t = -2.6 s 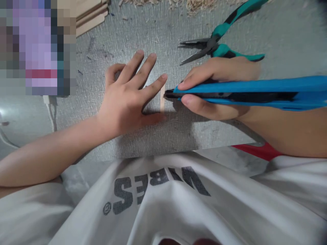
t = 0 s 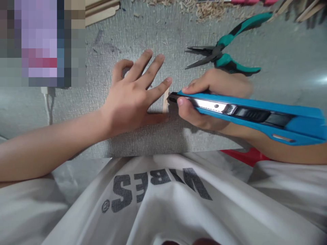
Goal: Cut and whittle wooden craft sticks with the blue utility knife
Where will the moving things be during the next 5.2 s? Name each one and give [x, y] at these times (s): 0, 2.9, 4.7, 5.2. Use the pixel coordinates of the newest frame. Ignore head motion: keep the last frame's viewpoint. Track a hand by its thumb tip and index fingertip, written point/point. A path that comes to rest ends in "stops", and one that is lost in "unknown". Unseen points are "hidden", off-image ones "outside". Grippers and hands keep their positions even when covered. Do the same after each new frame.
blue utility knife: [243, 114] [238, 128] hidden hidden
short wooden craft stick: [166, 101] [156, 103] [113, 111] [113, 111]
left hand: [185, 113]/[197, 82] [178, 92]/[172, 95] [323, 144]/outside [275, 91]/[326, 120]
right hand: [202, 105]/[215, 104] [215, 116]/[216, 112] unknown

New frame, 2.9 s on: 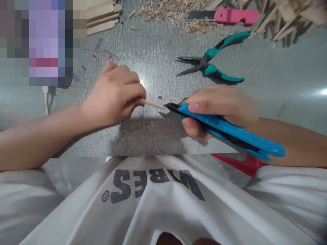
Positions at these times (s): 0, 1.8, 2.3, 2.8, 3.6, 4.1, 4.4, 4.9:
blue utility knife: [225, 131] hidden hidden [212, 78] [199, 115] [201, 126] [186, 136] [184, 133]
short wooden craft stick: [152, 104] [110, 108] [110, 108] [110, 108] [141, 100] [141, 103] [144, 105] [146, 103]
left hand: [173, 95]/[168, 97] [307, 150]/[316, 168] [259, 98]/[302, 126] [180, 137]/[174, 122] [168, 114]/[169, 98] [158, 100]/[162, 102] [165, 102]/[163, 105] [164, 102]/[162, 108]

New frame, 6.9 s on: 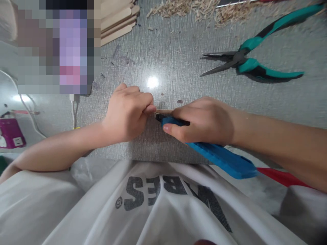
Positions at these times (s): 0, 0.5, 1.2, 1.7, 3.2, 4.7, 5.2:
blue utility knife: [205, 148] [205, 145] [200, 143] [203, 145] [196, 146] hidden hidden
left hand: [179, 106]/[170, 114] [178, 105]/[170, 114] [179, 104]/[170, 114] [179, 104]/[170, 113] [179, 102]/[170, 113] [178, 112]/[174, 119] [178, 113]/[174, 120]
right hand: [193, 125]/[201, 126] [196, 125]/[210, 129] [189, 126]/[208, 127] [198, 125]/[191, 125] [195, 127]/[202, 128] unknown

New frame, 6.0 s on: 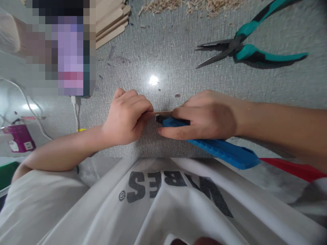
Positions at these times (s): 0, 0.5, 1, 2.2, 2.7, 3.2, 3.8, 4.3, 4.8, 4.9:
blue utility knife: [207, 145] [206, 144] [204, 143] [208, 142] [187, 135] [190, 139] [230, 128] [237, 119] [210, 142] [215, 136]
short wooden craft stick: [162, 113] [162, 113] [161, 112] [161, 110] [166, 112] [170, 117] [158, 111] [159, 112] [160, 111] [158, 115]
left hand: [177, 111]/[173, 118] [177, 111]/[173, 118] [178, 112]/[171, 118] [179, 113]/[170, 119] [173, 117]/[173, 126] [181, 125]/[180, 126] [178, 108]/[176, 118] [179, 105]/[177, 118] [177, 106]/[172, 118] [175, 110]/[173, 120]
right hand: [195, 130]/[193, 123] [194, 130]/[193, 125] [198, 123]/[186, 126] [204, 123]/[187, 125] [198, 134]/[191, 133] [197, 140]/[198, 133] [225, 147]/[195, 113] [228, 124]/[194, 113] [199, 128]/[214, 133] [203, 121]/[210, 129]

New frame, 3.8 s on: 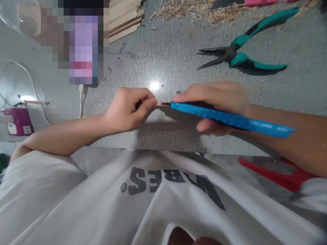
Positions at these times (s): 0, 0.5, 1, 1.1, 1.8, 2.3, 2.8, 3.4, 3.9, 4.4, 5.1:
blue utility knife: [227, 118] [234, 107] [207, 135] [212, 130] [212, 117] [213, 120] [210, 128] [207, 136] [205, 140] [198, 136] [201, 134]
short wooden craft stick: [162, 103] [163, 103] [163, 103] [161, 107] [162, 99] [161, 96] [158, 112] [157, 116] [165, 107] stops
left hand: [181, 101]/[178, 111] [182, 98]/[179, 110] [180, 99]/[175, 110] [178, 103]/[175, 113] [179, 111]/[189, 94] [184, 120]/[194, 81] [190, 110]/[181, 110] [186, 107]/[165, 109] [176, 103]/[177, 108] stops
right hand: [222, 133]/[197, 106] [227, 111]/[196, 104] [199, 120]/[212, 128] [203, 114]/[208, 124] [207, 114]/[193, 109] [209, 118]/[191, 113] unknown

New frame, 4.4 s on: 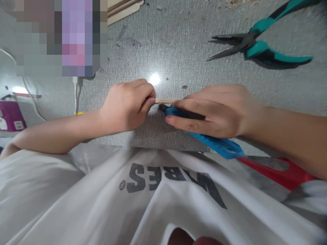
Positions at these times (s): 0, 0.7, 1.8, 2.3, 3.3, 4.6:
blue utility knife: [200, 135] [203, 132] [201, 144] [200, 144] stops
short wooden craft stick: [166, 101] [164, 101] [164, 113] [161, 110] stops
left hand: [178, 99]/[177, 105] [178, 99]/[177, 106] [176, 107]/[171, 112] [173, 107]/[167, 115] [170, 108]/[167, 113] [170, 108]/[166, 113]
right hand: [199, 121]/[200, 114] [195, 120]/[199, 116] [197, 126]/[201, 126] [193, 122]/[200, 125] [194, 124]/[203, 127] [196, 124]/[200, 126]

